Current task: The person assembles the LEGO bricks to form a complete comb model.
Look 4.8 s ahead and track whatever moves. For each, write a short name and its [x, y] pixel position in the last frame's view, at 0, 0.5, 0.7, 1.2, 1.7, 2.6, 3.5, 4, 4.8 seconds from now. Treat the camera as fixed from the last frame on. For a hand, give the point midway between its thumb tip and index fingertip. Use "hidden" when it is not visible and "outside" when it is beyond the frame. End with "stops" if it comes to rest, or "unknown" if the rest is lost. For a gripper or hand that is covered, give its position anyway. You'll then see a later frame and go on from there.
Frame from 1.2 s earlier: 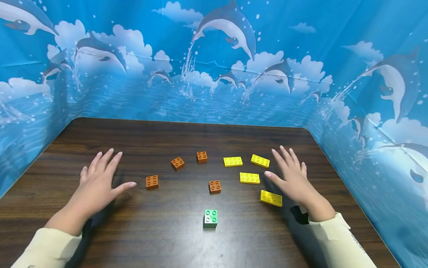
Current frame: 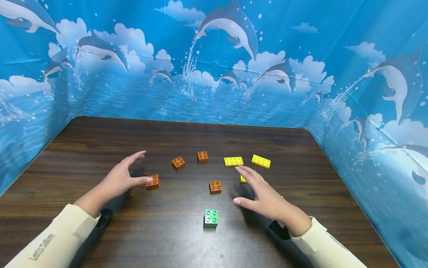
brown square LEGO brick: [152, 182] [152, 182] [152, 182] [153, 181] [153, 182] [154, 180] [159, 170] [173, 176] [196, 197]
left hand: [143, 164] [148, 170] [150, 172] [151, 178] [151, 183] [151, 181] [156, 171] [171, 177] [193, 197]
right hand: [230, 183] [218, 195] [214, 199] [206, 211] [205, 218] stops

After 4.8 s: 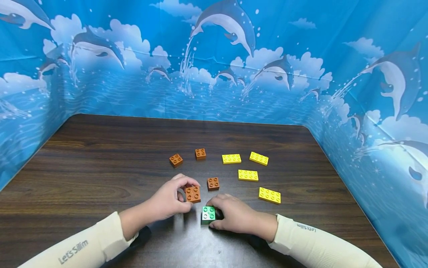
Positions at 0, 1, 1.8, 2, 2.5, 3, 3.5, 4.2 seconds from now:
brown square LEGO brick: [193, 194] [203, 207] [208, 211] stops
left hand: [190, 195] [200, 210] [203, 215] stops
right hand: [203, 218] [205, 219] [205, 218] [205, 219] [204, 218] [204, 218] [205, 219] [207, 209]

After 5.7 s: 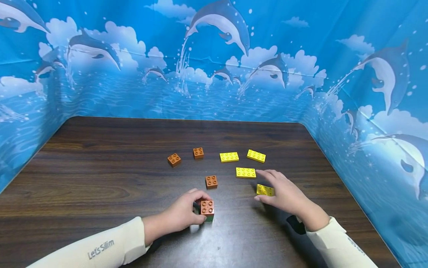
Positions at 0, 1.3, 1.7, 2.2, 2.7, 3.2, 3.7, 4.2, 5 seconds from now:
yellow rectangular LEGO plate: [267, 191] [268, 192] [267, 191] [263, 188] [254, 187] [242, 190] [230, 195] [220, 200] [215, 204]
right hand: [251, 185] [262, 193] [263, 194] [259, 191] [250, 190] [238, 194] [225, 198] [217, 203] [211, 207]

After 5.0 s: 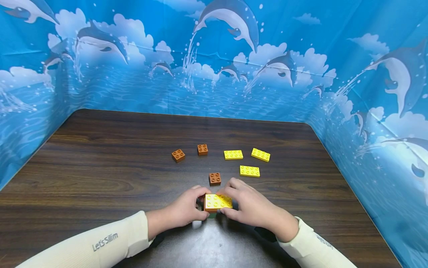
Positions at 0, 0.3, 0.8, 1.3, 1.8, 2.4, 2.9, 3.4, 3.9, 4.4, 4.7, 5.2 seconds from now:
left hand: [207, 208] [207, 208] [206, 209] [207, 209] [208, 205] [207, 204] [207, 205] [207, 205] [207, 204] [201, 183] [195, 171] [180, 150]

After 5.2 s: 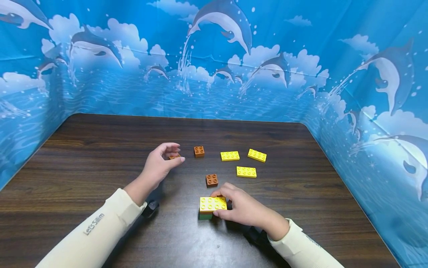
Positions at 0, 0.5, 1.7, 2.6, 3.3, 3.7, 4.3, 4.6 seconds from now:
left hand: [176, 152] [171, 143] [171, 153] [171, 158] [171, 156] [171, 154] [171, 153] [175, 155]

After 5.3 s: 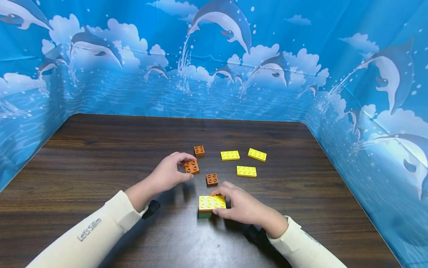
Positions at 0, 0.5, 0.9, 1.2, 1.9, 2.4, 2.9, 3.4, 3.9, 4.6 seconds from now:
brown square LEGO brick: [191, 167] [199, 183] [203, 195] [204, 196] [205, 200] stops
left hand: [189, 168] [196, 185] [200, 196] [201, 199] [202, 202] [203, 203] [203, 203] stops

